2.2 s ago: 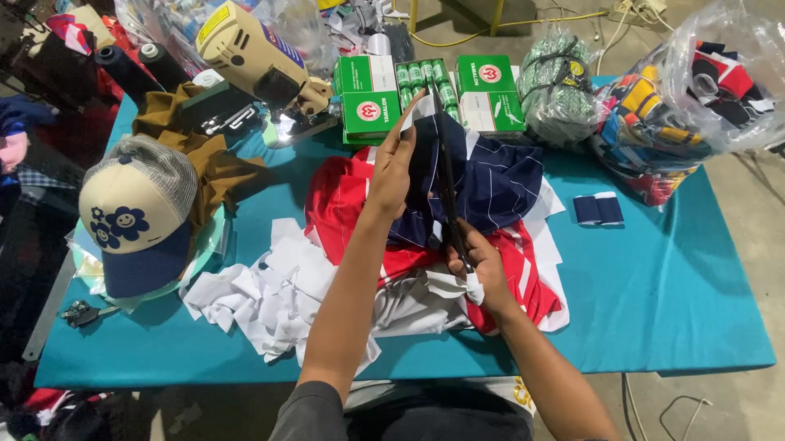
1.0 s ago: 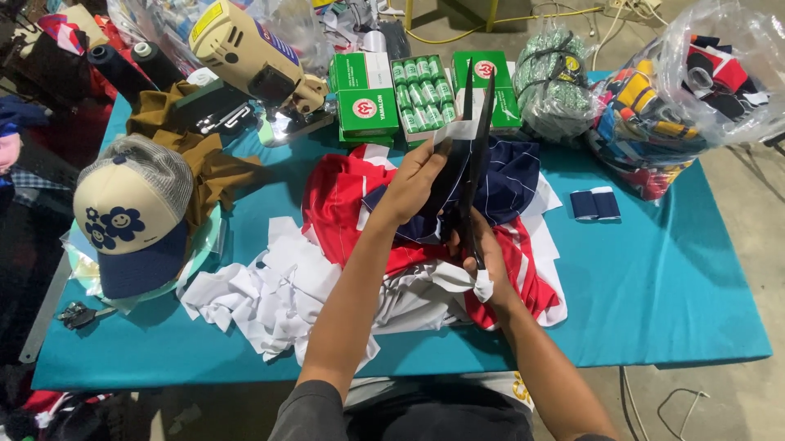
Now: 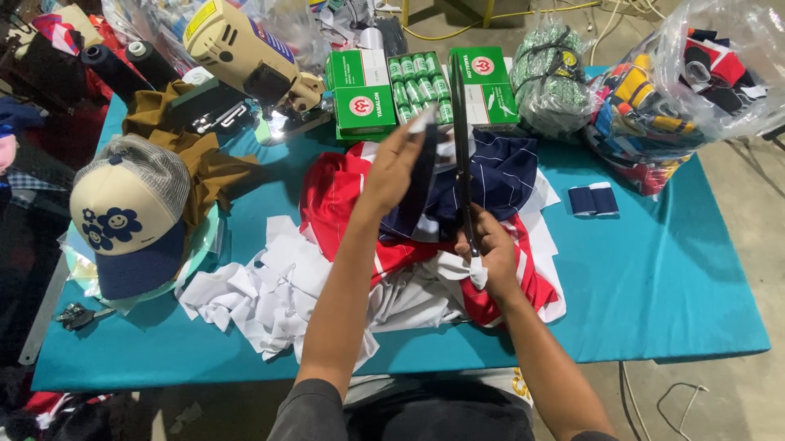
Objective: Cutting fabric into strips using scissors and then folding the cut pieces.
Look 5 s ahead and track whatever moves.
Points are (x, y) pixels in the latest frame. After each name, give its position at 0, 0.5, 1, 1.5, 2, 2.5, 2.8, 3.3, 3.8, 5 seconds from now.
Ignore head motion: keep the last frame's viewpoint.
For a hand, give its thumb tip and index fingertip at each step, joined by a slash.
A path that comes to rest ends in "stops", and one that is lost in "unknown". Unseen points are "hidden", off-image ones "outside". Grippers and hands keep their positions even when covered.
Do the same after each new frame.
large black scissors: (465, 190) (437, 215) (453, 226) stops
navy fabric strip with white backing: (422, 165) (325, 140) (426, 183) (508, 150) (449, 184) (491, 145) (461, 135) (444, 153) (460, 170) (459, 156)
left hand: (416, 145)/(430, 118) (284, 102)/(302, 75) (435, 175)/(463, 150) (428, 182)/(427, 180) (453, 185)/(459, 182) (404, 169)/(400, 169) (384, 133)/(390, 140) (442, 168)/(451, 136) (435, 152)/(452, 128) (456, 156)/(459, 158)
right hand: (453, 246)/(464, 204) (461, 258)/(461, 217) (420, 207)/(427, 197) (612, 100)/(614, 107) (441, 202)/(431, 160) (604, 107)/(598, 113) (536, 122)/(551, 100) (449, 177)/(450, 154) (489, 163)/(477, 166) (470, 158)/(467, 165)

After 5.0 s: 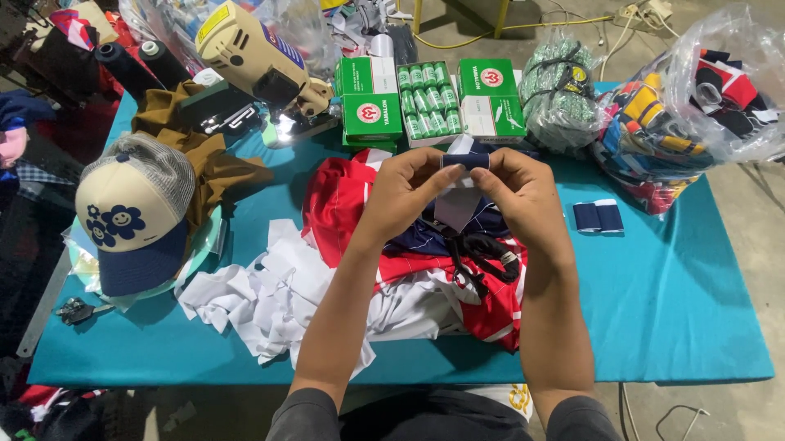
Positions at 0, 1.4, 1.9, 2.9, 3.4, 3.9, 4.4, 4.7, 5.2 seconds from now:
navy fabric strip with white backing: (464, 169) (467, 175) (462, 168) (463, 162) (465, 185) (467, 170) (469, 164) stops
left hand: (461, 170)/(463, 171) (462, 175)/(470, 156) (459, 169)/(461, 163) (451, 162)/(457, 161) (457, 180)/(461, 166) (468, 182)/(470, 159) (463, 171)/(464, 160) (447, 154)/(455, 155) (463, 178)/(465, 161)
right hand: (474, 171)/(471, 178) (486, 169)/(484, 148) (478, 167)/(470, 164) (467, 169)/(463, 159) (493, 170)/(476, 165) (486, 168)/(483, 157) stops

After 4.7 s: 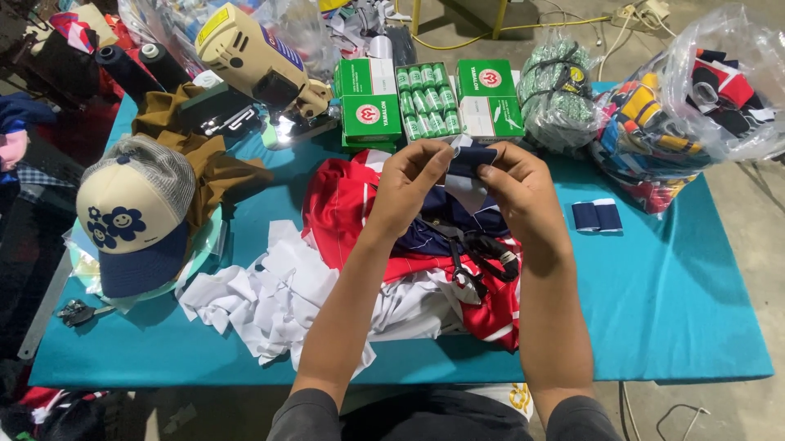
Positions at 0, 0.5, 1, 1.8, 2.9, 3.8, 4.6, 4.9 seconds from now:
navy fabric strip with white backing: (469, 165) (472, 165) (460, 174) (552, 157) (571, 183) (521, 185) (468, 169) (459, 172)
left hand: (446, 154)/(453, 155) (462, 177)/(464, 161) (430, 162)/(452, 154) (449, 197)/(456, 196) (406, 151)/(408, 150) (451, 191)/(449, 164) (454, 171)/(459, 162) (452, 170)/(457, 162)
right hand: (481, 168)/(477, 165) (484, 168)/(479, 160) (495, 155)/(475, 158) (658, 146)/(687, 133) (714, 160)/(740, 143) (565, 154)/(584, 135) (469, 180)/(466, 172) (461, 182)/(456, 179)

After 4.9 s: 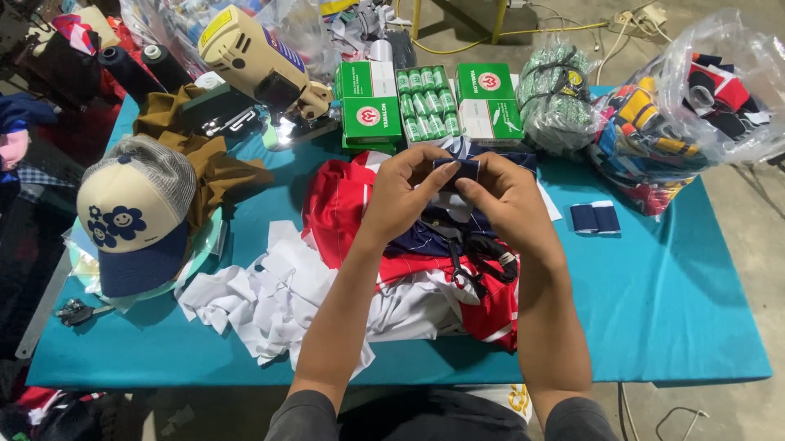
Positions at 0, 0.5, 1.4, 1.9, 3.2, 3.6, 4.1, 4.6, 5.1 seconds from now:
navy fabric strip with white backing: (457, 172) (459, 165) (454, 166) (445, 163) (461, 177) (439, 167) (452, 169) stops
left hand: (450, 169)/(455, 162) (444, 173)/(449, 157) (440, 163)/(458, 157) (430, 154)/(448, 152) (456, 173)/(463, 168) (430, 165)/(443, 156) (441, 166)/(445, 162) (420, 144)/(445, 156) (423, 138)/(439, 163)
right hand: (459, 182)/(454, 178) (463, 169)/(458, 159) (465, 200)/(491, 114) (464, 185)/(481, 119) (479, 179)/(490, 151) (426, 218)/(464, 128) (455, 184)/(452, 172) (451, 185)/(444, 176) (457, 180)/(449, 171)

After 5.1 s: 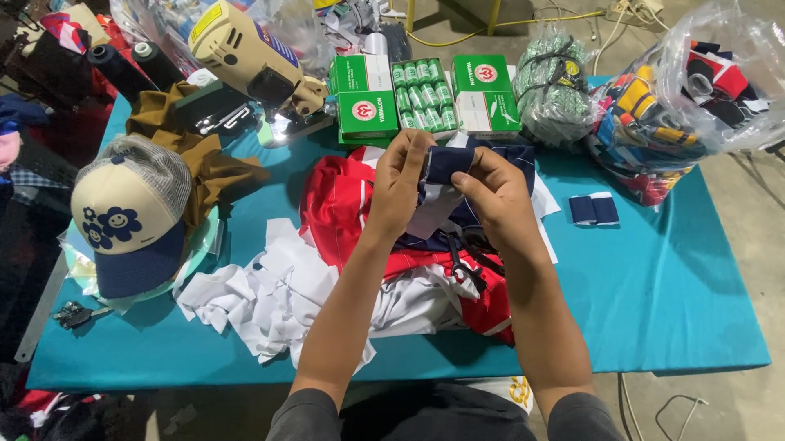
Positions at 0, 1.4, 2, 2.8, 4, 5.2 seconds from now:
navy fabric strip with white backing: (446, 168) (469, 164) (471, 169) (460, 193) (444, 168) (449, 165)
left hand: (419, 133)/(436, 158) (455, 172)/(448, 102) (443, 158)/(461, 118) (451, 173)/(462, 162) (444, 158)/(441, 157) (446, 161)/(449, 151)
right hand: (454, 174)/(446, 165) (483, 164)/(488, 141) (488, 164)/(494, 140) (477, 186)/(473, 153) (449, 164)/(452, 173) (455, 157)/(453, 158)

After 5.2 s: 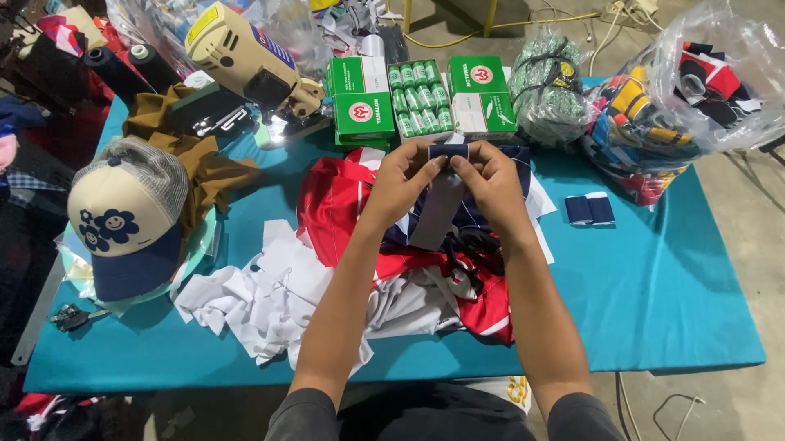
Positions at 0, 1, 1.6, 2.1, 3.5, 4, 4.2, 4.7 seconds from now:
right hand: (451, 157)/(449, 158) (479, 165)/(464, 154) (462, 167)/(461, 151) (458, 170)/(451, 169) (460, 170)/(463, 159) (463, 167)/(460, 158) (461, 167)/(458, 160) (453, 179)/(492, 117)

